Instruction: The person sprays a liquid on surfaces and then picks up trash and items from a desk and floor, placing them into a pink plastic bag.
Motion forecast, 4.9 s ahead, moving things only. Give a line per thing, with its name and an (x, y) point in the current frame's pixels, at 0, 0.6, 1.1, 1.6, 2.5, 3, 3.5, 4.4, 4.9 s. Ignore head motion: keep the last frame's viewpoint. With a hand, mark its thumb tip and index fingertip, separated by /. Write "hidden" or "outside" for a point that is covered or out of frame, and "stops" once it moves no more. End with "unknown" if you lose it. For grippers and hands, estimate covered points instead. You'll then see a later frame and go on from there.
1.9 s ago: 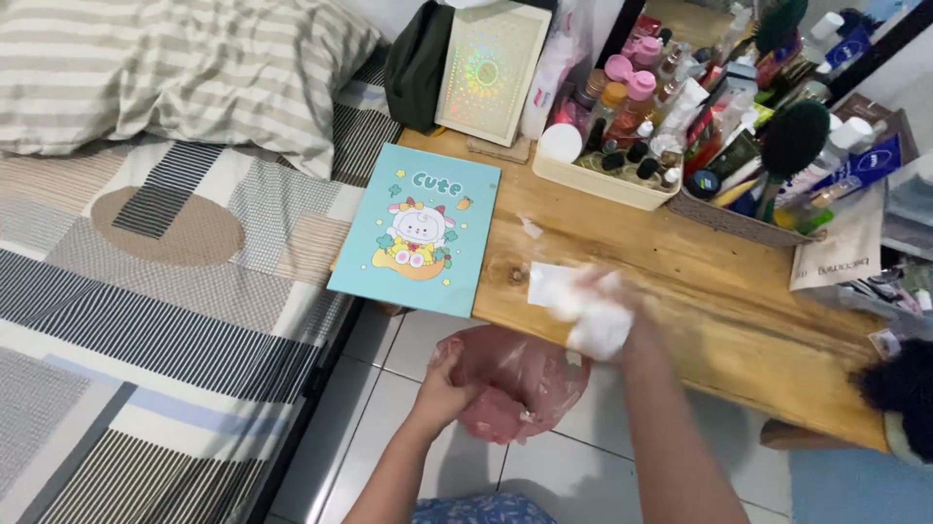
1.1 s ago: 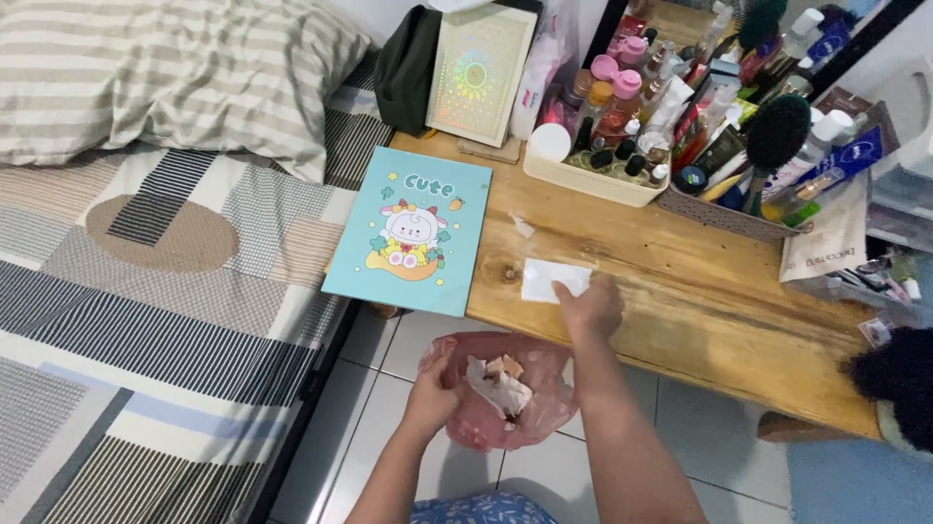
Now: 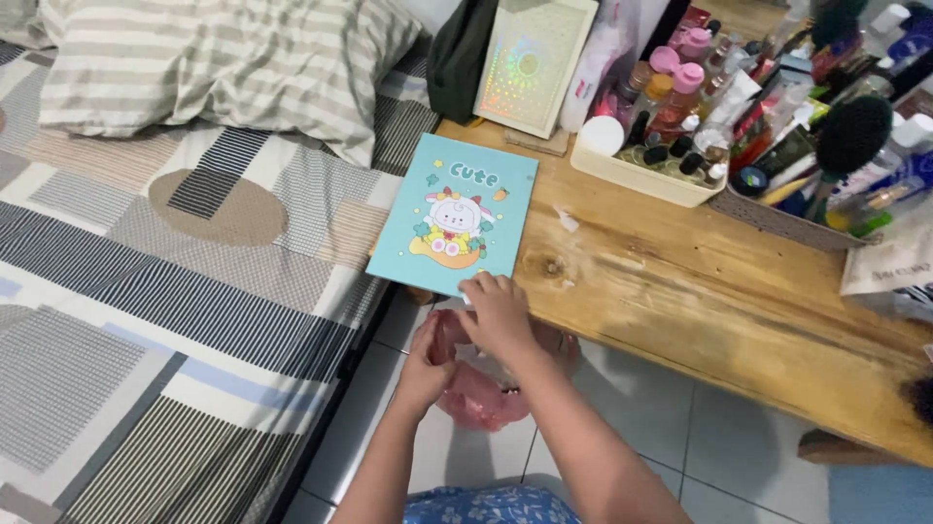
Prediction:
pink plastic bag: (488, 378) (479, 363) (481, 377) (486, 414) (604, 469) (628, 422) (587, 400) (465, 435) (445, 442)
white rectangular paper: (504, 360) (489, 350) (489, 370) (491, 399) hidden hidden hidden hidden hidden
left hand: (451, 363)/(437, 314) (437, 376)/(428, 323) (414, 406)/(431, 366) (399, 402)/(390, 364) (492, 427)/(490, 342) (575, 429)/(595, 352) (519, 386)/(556, 371) (473, 434)/(482, 401) (473, 470)/(458, 428)
right hand: (461, 311)/(467, 292) (490, 223)/(494, 221) (538, 377)/(538, 363) (597, 398)/(578, 378) (712, 487)/(784, 431) (636, 442)/(722, 379) (629, 397)/(649, 348) (520, 429)/(513, 413) (504, 456)/(500, 419)

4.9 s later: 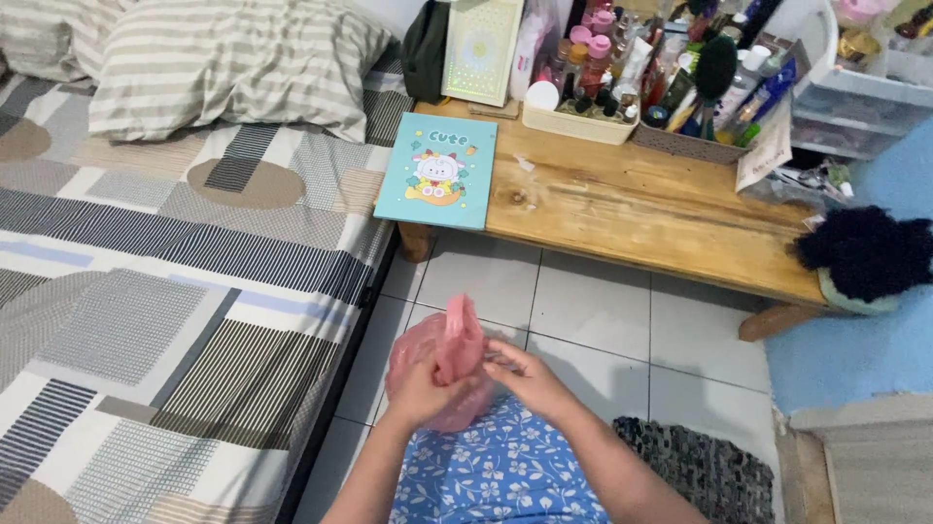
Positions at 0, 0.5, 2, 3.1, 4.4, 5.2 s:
pink plastic bag: (442, 367) (450, 339) (453, 319) (729, 335) (642, 359) (513, 333)
small white tissue piece: hidden hidden (447, 283) (720, 323) hidden hidden
left hand: (465, 384)/(451, 358) (401, 325)/(389, 303) (415, 312)/(389, 264) (671, 291)/(694, 252) (686, 312)/(684, 275) (574, 280)/(561, 243)
right hand: (488, 368)/(482, 345) (504, 325)/(498, 311) (487, 299)/(468, 298) (879, 347)/(867, 340) (693, 328)/(712, 285) (579, 289)/(595, 252)

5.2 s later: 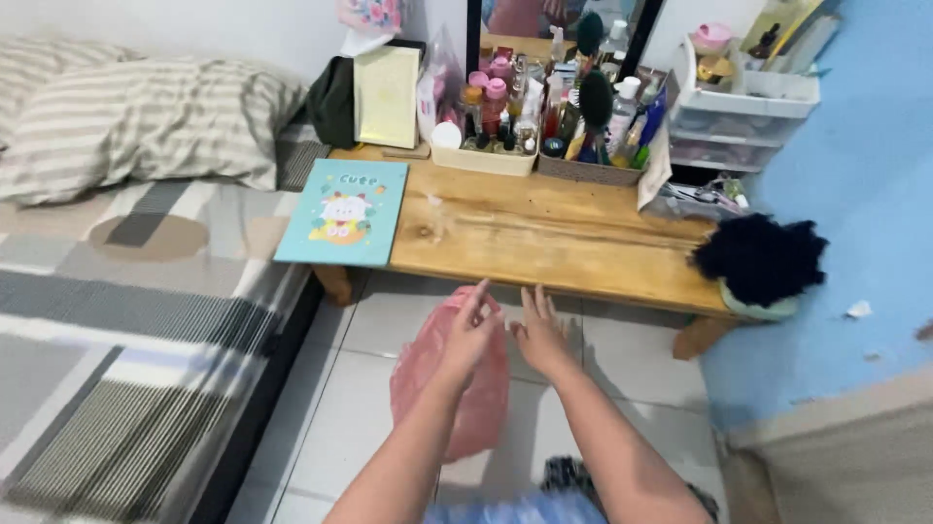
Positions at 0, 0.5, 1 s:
left hand: (501, 319)/(487, 283) (507, 322)/(488, 278) (483, 404)/(485, 375)
right hand: (512, 327)/(524, 289) (520, 338)/(527, 290) (524, 366)/(534, 327)

